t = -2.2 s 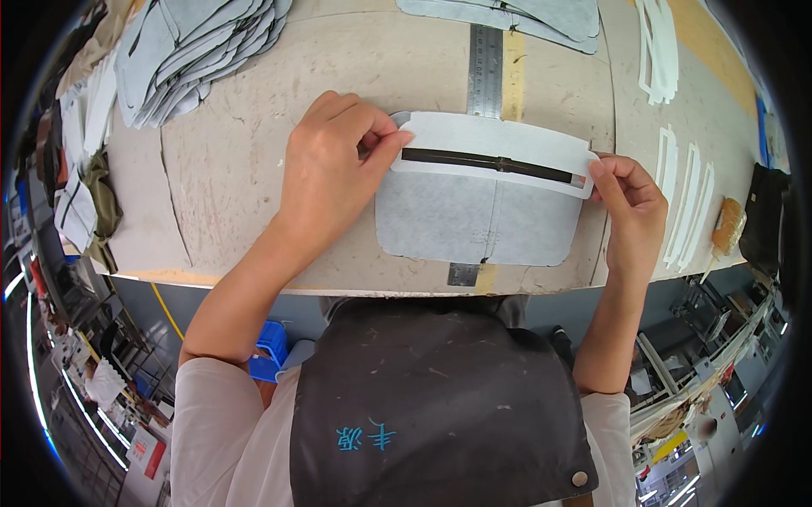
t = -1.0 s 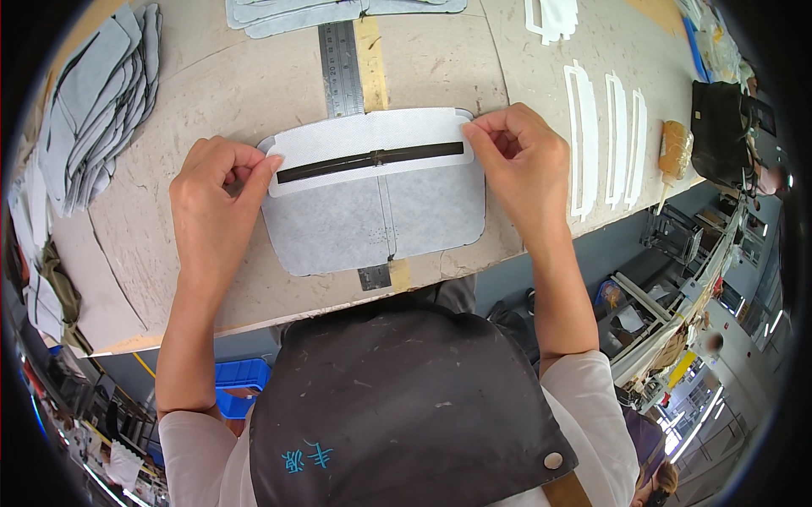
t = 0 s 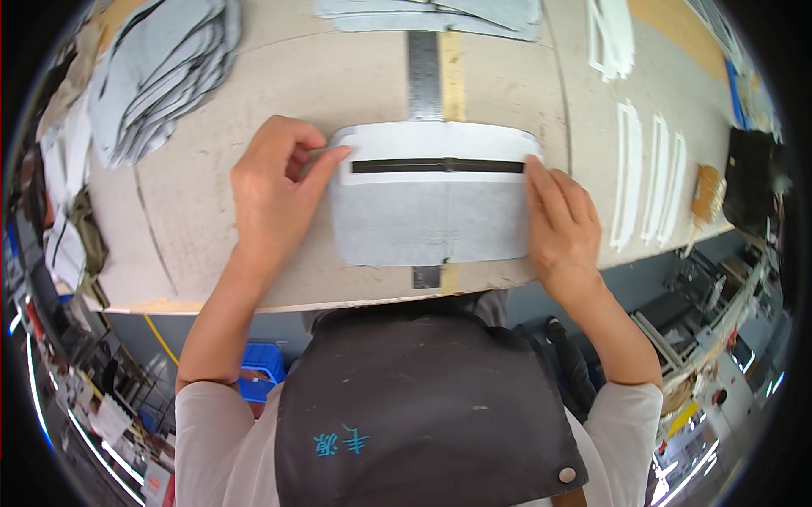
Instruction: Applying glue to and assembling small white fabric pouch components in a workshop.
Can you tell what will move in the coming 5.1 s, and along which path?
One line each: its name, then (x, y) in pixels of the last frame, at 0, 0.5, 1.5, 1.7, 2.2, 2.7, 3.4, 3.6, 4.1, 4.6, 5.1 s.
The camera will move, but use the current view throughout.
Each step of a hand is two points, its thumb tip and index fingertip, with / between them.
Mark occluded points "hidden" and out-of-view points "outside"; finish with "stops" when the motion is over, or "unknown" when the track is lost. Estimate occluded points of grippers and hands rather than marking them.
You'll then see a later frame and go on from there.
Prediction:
left hand: (333, 158)/(317, 155) (342, 190)/(340, 180) (326, 206)/(341, 184) (328, 210)/(342, 184) (343, 215)/(348, 190) (352, 231)/(357, 193) (350, 222)/(355, 193) (349, 220)/(356, 193) (343, 218)/(354, 191) (322, 224)/(345, 185) (341, 212)/(358, 180)
right hand: (539, 212)/(537, 175) (544, 211)/(541, 173) (542, 209)/(540, 173) (546, 204)/(541, 171) (473, 149)/(463, 131) (365, 142)/(372, 134) (364, 134)/(373, 129) (377, 135)/(377, 129) (549, 173)/(539, 158) (548, 201)/(537, 174) (536, 201)/(532, 172)

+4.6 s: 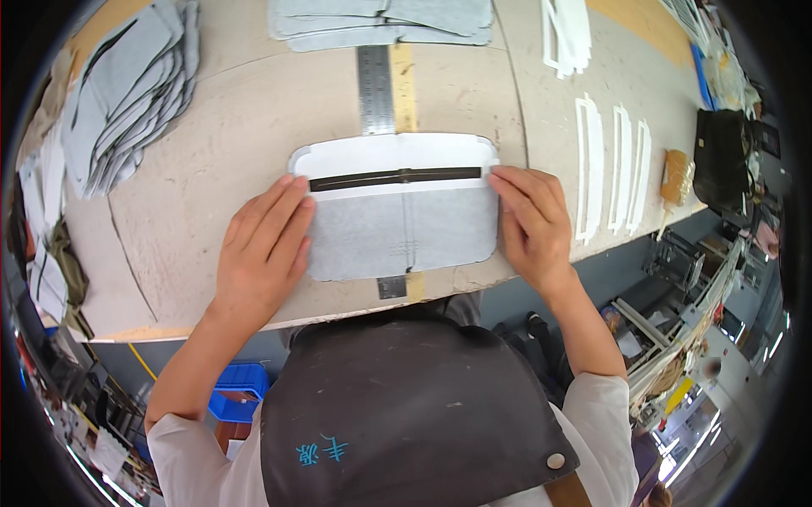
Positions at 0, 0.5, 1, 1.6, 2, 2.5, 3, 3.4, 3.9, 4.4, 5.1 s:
left hand: (291, 241)/(309, 203) (308, 229)/(321, 197) (426, 200)/(429, 185) (325, 201)/(321, 191) (329, 204)/(324, 197) (370, 233)/(389, 206) (306, 234)/(319, 213) (292, 239)/(312, 220) (294, 231)/(305, 209) (384, 168)/(396, 131) (393, 173)/(396, 163)
right hand: (512, 203)/(499, 177) (500, 204)/(493, 175) (475, 214)/(464, 185) (431, 215)/(421, 195) (433, 215)/(419, 192) (437, 227)/(420, 194) (489, 224)/(474, 198) (492, 226)/(474, 192) (492, 224)/(493, 178) (475, 135)/(467, 114) (419, 136)/(424, 126)

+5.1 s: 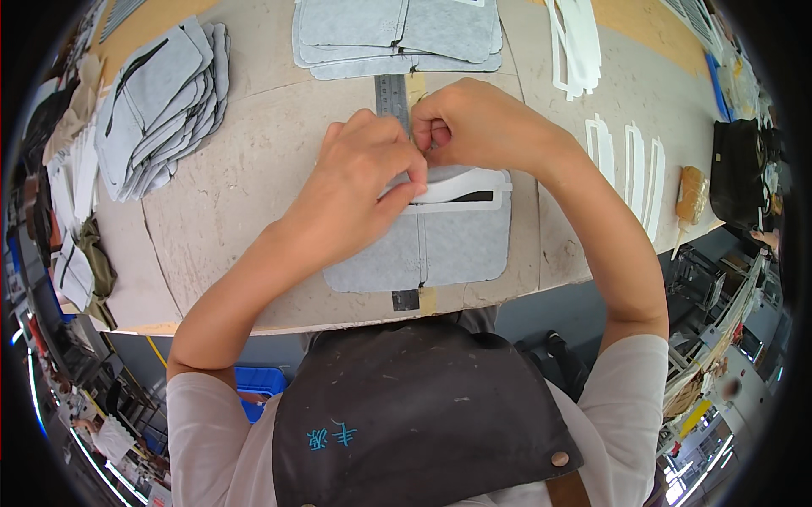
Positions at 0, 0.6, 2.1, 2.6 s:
left hand: (408, 193)/(411, 184) (419, 171)/(414, 166) (391, 159)/(391, 147) (354, 181)/(350, 180)
right hand: (434, 159)/(439, 149) (472, 199)/(471, 188) (461, 219)/(425, 184) (466, 218)/(424, 184)

